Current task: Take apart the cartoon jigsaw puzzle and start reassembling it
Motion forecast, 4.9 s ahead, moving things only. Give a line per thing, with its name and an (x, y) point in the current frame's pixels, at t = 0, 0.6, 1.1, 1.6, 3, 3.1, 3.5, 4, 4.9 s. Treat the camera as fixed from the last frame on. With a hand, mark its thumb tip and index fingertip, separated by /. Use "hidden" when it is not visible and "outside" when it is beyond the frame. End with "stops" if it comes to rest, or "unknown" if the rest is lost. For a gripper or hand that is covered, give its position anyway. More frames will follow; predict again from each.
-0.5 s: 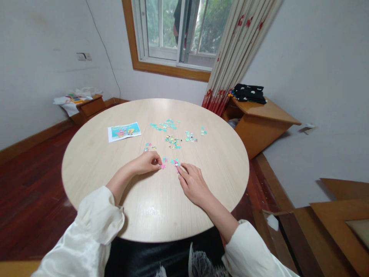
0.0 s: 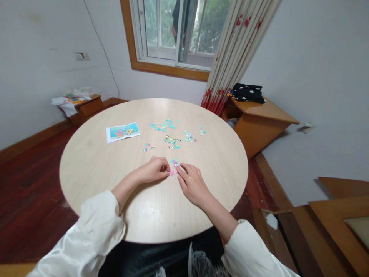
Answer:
left hand: (167, 173)/(168, 174) (171, 173)/(169, 174) (171, 172)/(170, 174) (173, 172)/(171, 171) (172, 172)/(173, 171) (173, 172)/(173, 171) (172, 172)/(174, 172) (169, 168)/(175, 170) (155, 156)/(160, 159)
right hand: (179, 176)/(174, 167) (180, 177)/(174, 168) (180, 177)/(174, 168) (181, 177)/(174, 169) (181, 176)/(173, 168) (180, 177)/(174, 168) (181, 176)/(174, 168) (185, 175)/(176, 165) (187, 176)/(179, 173)

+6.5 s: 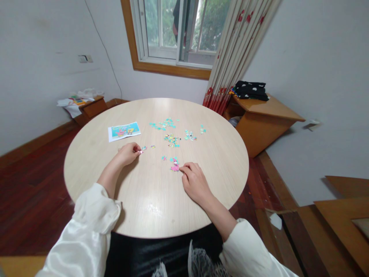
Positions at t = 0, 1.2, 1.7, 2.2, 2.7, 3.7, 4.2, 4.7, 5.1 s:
pink and teal puzzle piece: (140, 152) (167, 157) (171, 158) (172, 160) (173, 163) stops
left hand: (142, 153)/(140, 153) (168, 161)/(166, 160) (171, 161)/(172, 157) (172, 165)/(174, 163) (171, 165)/(174, 167) (172, 166)/(171, 169) (171, 166)/(171, 169) (172, 165)/(174, 167) (173, 165)/(173, 166)

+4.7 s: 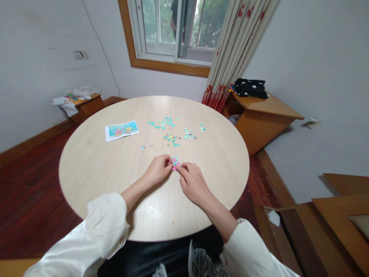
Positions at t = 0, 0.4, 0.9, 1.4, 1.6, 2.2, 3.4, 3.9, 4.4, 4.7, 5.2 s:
left hand: (171, 165)/(173, 167) (172, 165)/(173, 165) (171, 164)/(172, 164) (171, 159)/(171, 161) (170, 157)/(172, 158) (172, 159)/(173, 161) (171, 161)/(172, 164) (166, 156)/(169, 159) (165, 175)/(176, 169) (159, 158)/(160, 156) (162, 159)/(163, 158)
right hand: (184, 176)/(173, 167) (184, 176)/(173, 167) (184, 177)/(172, 167) (183, 177)/(171, 168) (182, 177)/(172, 167) (182, 177)/(170, 168) (182, 178)/(171, 169) (182, 177)/(172, 169) (183, 177)/(172, 167) (183, 174)/(174, 161) (184, 172)/(177, 159)

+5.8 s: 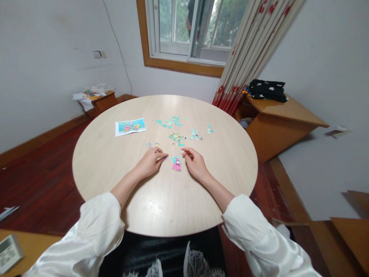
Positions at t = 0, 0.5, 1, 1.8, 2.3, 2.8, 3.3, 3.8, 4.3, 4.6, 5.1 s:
teal puzzle piece with pink tip: (166, 156) (169, 161) stops
yellow-green and pink puzzle piece: (157, 144) (157, 144) (157, 144) (157, 144) (157, 144) (158, 144) (161, 147) (174, 162) (173, 173) (174, 170) (174, 168)
left hand: (164, 158)/(169, 157) (170, 161)/(169, 162) (172, 164)/(170, 164) (167, 160)/(171, 161) (154, 151)/(161, 150) (155, 145)/(157, 145) (161, 149)/(160, 149) (176, 163)/(170, 162) (174, 165)/(171, 165) (176, 170)/(175, 163) (173, 168)/(174, 165)
right hand: (187, 156)/(180, 150) (186, 157)/(180, 151) (181, 162)/(175, 159) (180, 163)/(172, 167) (183, 161)/(174, 162) (182, 161)/(174, 160) (182, 161)/(174, 159) (176, 161)/(175, 163) (175, 167)/(176, 171) (174, 169)/(176, 172) (175, 166)/(176, 169)

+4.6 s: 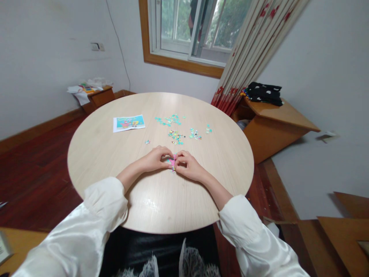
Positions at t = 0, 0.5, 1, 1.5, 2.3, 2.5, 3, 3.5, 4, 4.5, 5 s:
teal multicolored puzzle piece: (148, 142) (148, 142) (148, 142) (148, 142) (148, 142) (148, 142) (147, 142) (147, 142) (150, 143) (172, 150) (177, 157)
left hand: (174, 168)/(174, 161) (172, 166)/(173, 163) (173, 165)/(172, 164) (173, 166)/(173, 163) (173, 164)/(173, 163) (174, 165)/(172, 163) (155, 140)/(156, 141) (148, 142)/(147, 141) (151, 144)/(151, 143) (173, 150)/(170, 150) (176, 156)/(173, 158)
right hand: (173, 167)/(175, 170) (174, 164)/(175, 167) (171, 171)/(172, 167) (173, 166)/(172, 166) (174, 167)/(173, 168) (175, 162)/(176, 163) (179, 157)/(178, 156) (178, 157)/(178, 155) (179, 158)/(177, 154) (175, 158)/(175, 158) (177, 156)/(179, 162)

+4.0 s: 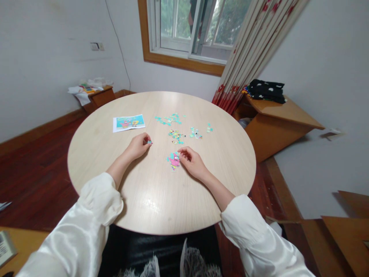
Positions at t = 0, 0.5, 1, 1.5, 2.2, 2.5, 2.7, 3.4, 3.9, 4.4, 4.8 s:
teal multicolored puzzle piece: (150, 142) (173, 150) (178, 157) (178, 168) (177, 168) (182, 165) (183, 165) (181, 161) (180, 161) (180, 160) hidden
left hand: (151, 144)/(151, 142) (173, 150)/(170, 150) (176, 156)/(174, 158) (173, 165)/(170, 163) (173, 165)/(169, 163) (172, 166)/(168, 164) (174, 164)/(168, 164) (176, 163)/(168, 163) (176, 163)/(168, 163) (176, 160)/(168, 162) (162, 142)/(160, 147)
right hand: (179, 157)/(177, 154) (176, 158)/(175, 157) (177, 156)/(179, 162) (177, 164)/(183, 171) (177, 165)/(184, 171) (181, 161)/(186, 168) (183, 160)/(187, 167) (180, 160)/(185, 167) (180, 161)/(183, 166) (181, 158)/(187, 166) (178, 163)/(176, 154)

